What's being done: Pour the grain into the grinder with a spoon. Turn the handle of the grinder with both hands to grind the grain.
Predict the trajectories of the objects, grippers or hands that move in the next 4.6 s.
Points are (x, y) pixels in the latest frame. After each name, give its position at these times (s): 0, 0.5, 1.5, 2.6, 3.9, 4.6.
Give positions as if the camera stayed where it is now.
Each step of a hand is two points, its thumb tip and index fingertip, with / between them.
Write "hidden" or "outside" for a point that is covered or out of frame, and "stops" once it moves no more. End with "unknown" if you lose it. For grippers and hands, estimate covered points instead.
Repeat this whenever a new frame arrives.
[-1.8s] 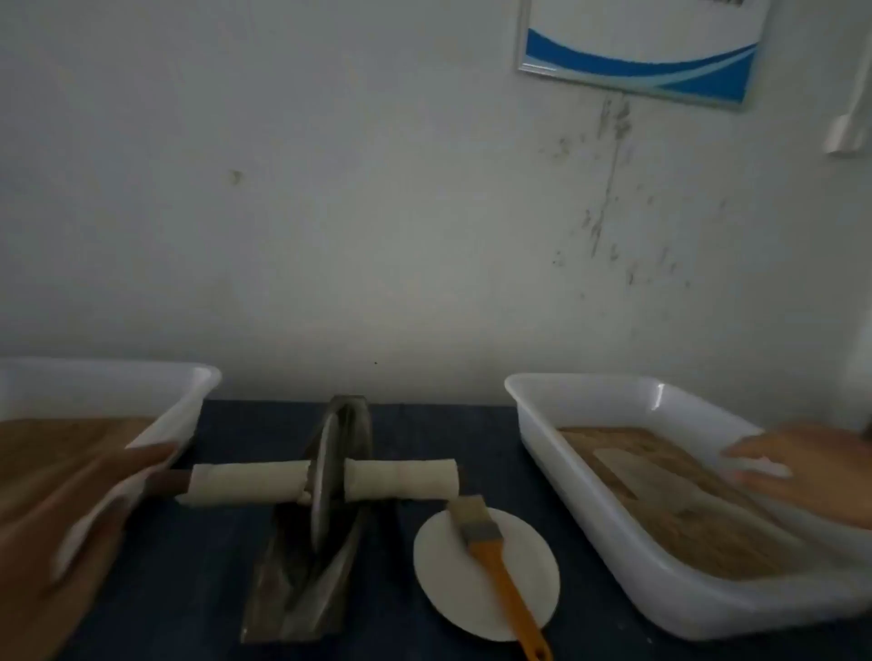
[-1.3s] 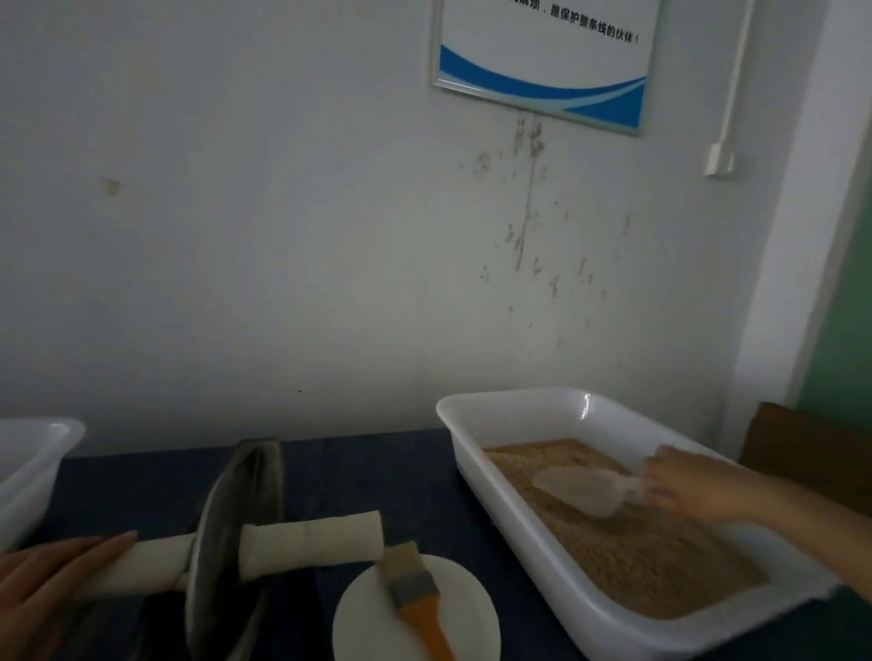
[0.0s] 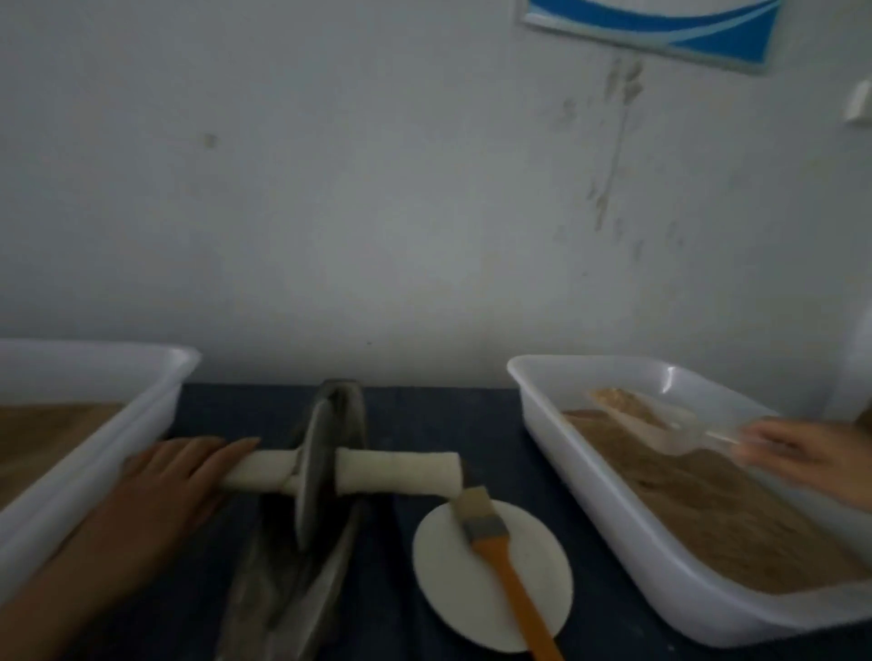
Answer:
translucent plastic scoop: hidden (484, 472) (391, 457) (628, 456) stops
metal grinding wheel with wrapped handles: hidden (334, 442) (340, 431) (334, 433) (324, 433) (315, 501)

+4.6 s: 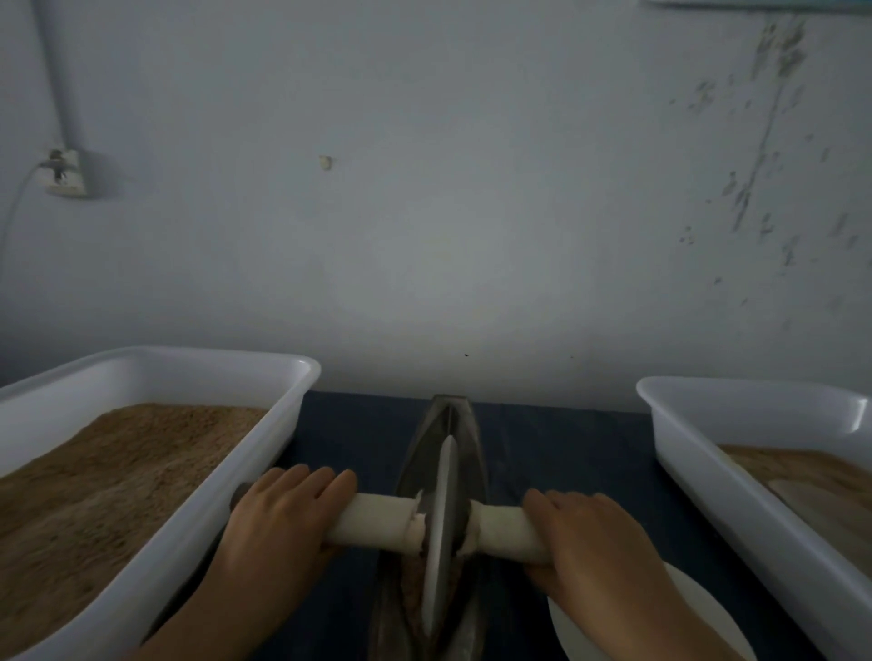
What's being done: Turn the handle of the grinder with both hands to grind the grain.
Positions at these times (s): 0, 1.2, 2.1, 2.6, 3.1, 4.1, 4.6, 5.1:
metal grinding wheel with wrapped handles: (441, 529) (437, 527) (439, 509) (445, 465) (447, 482) (448, 456) (443, 522) (446, 452)
left hand: (333, 610)/(356, 520) (334, 619)/(346, 539) (348, 572)/(353, 514) (383, 463)/(377, 435) (375, 486)/(376, 453) (384, 448)/(380, 426) (333, 587)/(349, 519) (382, 449)/(375, 427)
right hand: (536, 629)/(542, 564) (503, 530)/(501, 503) (497, 510)/(503, 490) (499, 476)/(500, 455) (499, 487)/(502, 464) (503, 467)/(502, 443) (502, 533)/(506, 507) (503, 461)/(501, 441)

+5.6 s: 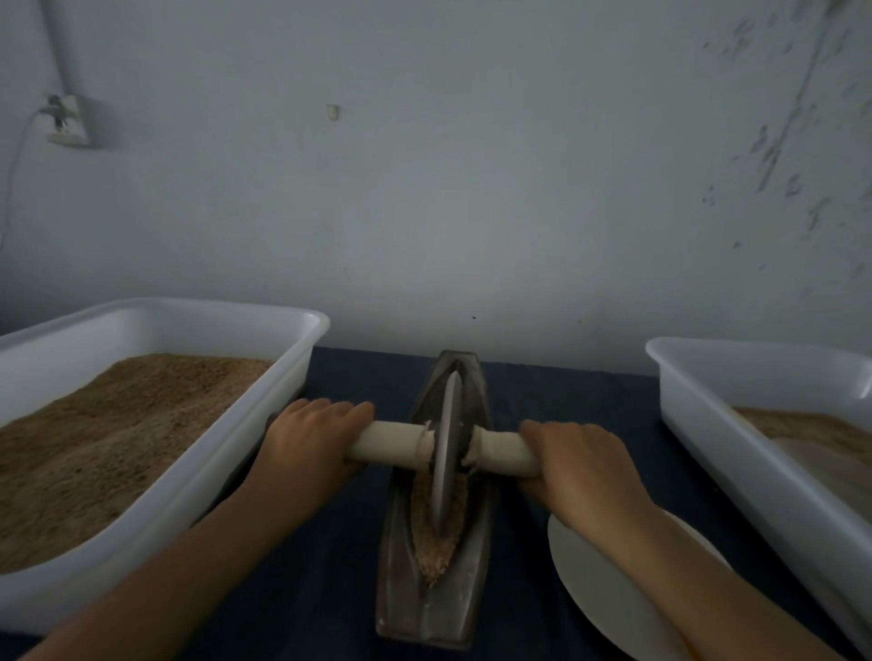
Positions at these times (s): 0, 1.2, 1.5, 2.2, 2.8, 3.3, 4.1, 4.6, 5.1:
metal grinding wheel with wrapped handles: (447, 448) (448, 451) (447, 461) (452, 420) (447, 440) (447, 410) (451, 413) (449, 442) (444, 427)
left hand: (374, 465)/(377, 428) (357, 491)/(364, 444) (349, 516)/(361, 458) (389, 419)/(386, 393) (373, 468)/(371, 431) (375, 439)/(371, 410) (387, 436)/(382, 405) (389, 442)/(398, 402) (389, 431)/(390, 402)
right hand: (506, 457)/(514, 440) (507, 457)/(513, 434) (510, 491)/(520, 460) (508, 424)/(509, 405) (505, 443)/(508, 422) (507, 410)/(508, 393) (503, 419)/(496, 384) (502, 467)/(504, 435) (503, 435)/(499, 408)

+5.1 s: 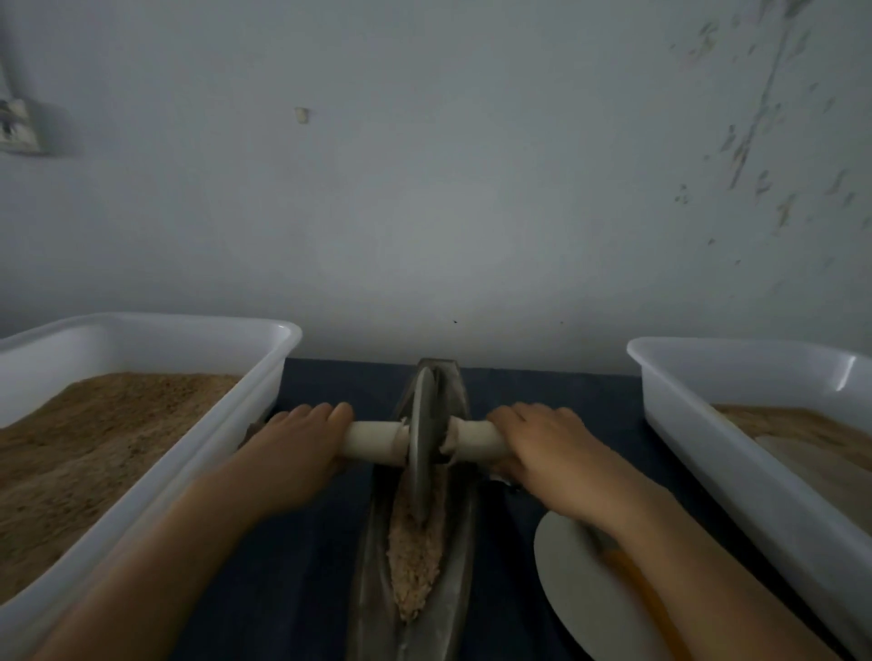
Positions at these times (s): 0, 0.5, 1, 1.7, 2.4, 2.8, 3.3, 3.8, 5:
metal grinding wheel with wrapped handles: (422, 442) (432, 436) (427, 469) (428, 446) (429, 435) (427, 427) (419, 483) (434, 419) (432, 417)
left hand: (365, 448)/(365, 417) (373, 441)/(375, 401) (358, 477)/(357, 456) (365, 450)/(367, 412) (367, 440)/(367, 412) (371, 436)/(372, 399) (340, 502)/(347, 475) (367, 424)/(370, 390) (360, 423)/(371, 382)
right hand: (484, 448)/(479, 419) (494, 448)/(486, 416) (486, 490)/(495, 467) (479, 458)/(482, 427) (480, 443)/(481, 415) (488, 438)/(482, 412) (485, 511)/(495, 485) (482, 430)/(478, 396) (490, 426)/(481, 400)

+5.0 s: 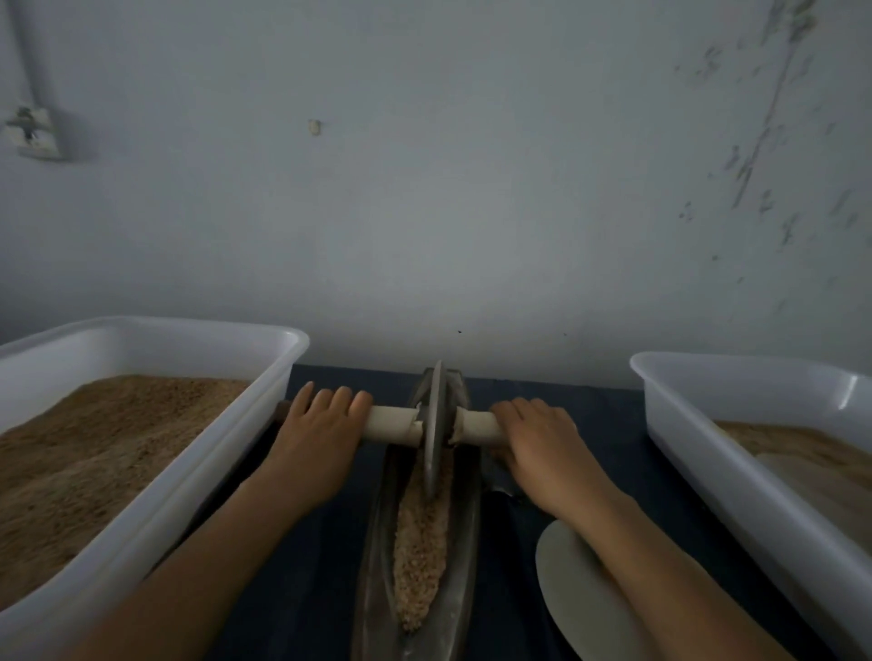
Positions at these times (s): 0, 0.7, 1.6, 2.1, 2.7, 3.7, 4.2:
metal grinding wheel with wrapped handles: (436, 427) (429, 467) (428, 492) (435, 435) (428, 482) (431, 460) (425, 461)
left hand: (365, 431)/(377, 391) (361, 465)/(372, 441) (343, 499)/(359, 473) (367, 440)/(375, 406) (347, 485)/(367, 456) (360, 465)/(373, 428) (356, 469)/(367, 444)
right hand: (493, 437)/(485, 411) (483, 496)/(496, 476) (491, 528)/(516, 509) (490, 447)/(488, 422) (484, 507)/(495, 483) (482, 471)/(486, 447) (482, 474)/(486, 450)

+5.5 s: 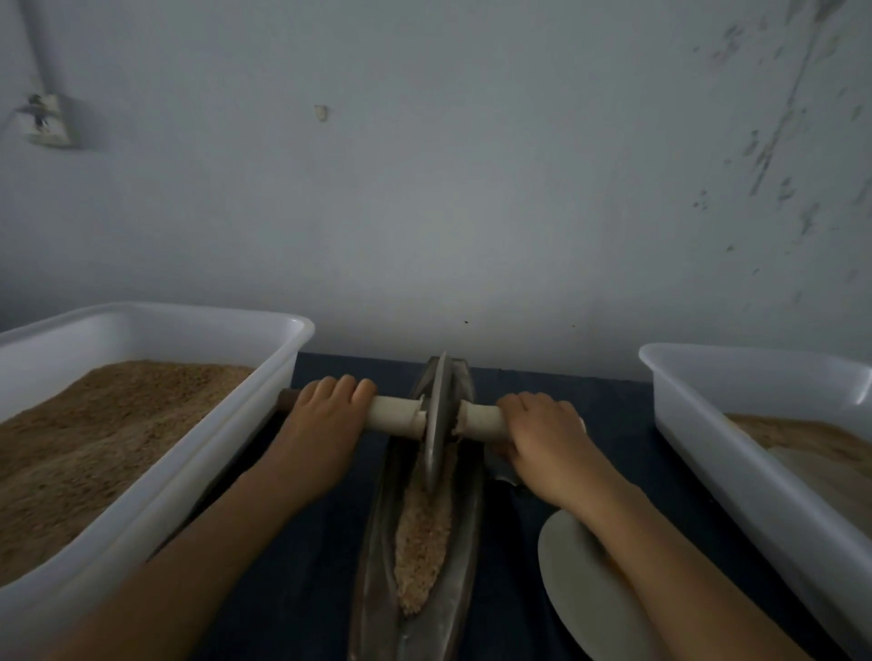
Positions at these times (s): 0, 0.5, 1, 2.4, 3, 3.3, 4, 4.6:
metal grinding wheel with wrapped handles: (439, 420) (429, 469) (435, 433) (442, 413) (428, 470) (439, 418) (431, 477) (438, 417)
left hand: (365, 429)/(381, 392) (344, 479)/(364, 447) (366, 432)/(377, 402) (376, 421)/(388, 383) (356, 488)/(365, 460) (380, 423)/(381, 391) (355, 491)/(358, 464) (387, 420)/(387, 385)
right hand: (498, 435)/(493, 408) (487, 491)/(495, 461) (485, 445)/(489, 420) (502, 429)/(493, 400) (487, 487)/(496, 459) (500, 433)/(496, 412) (488, 504)/(497, 477) (496, 431)/(495, 412)

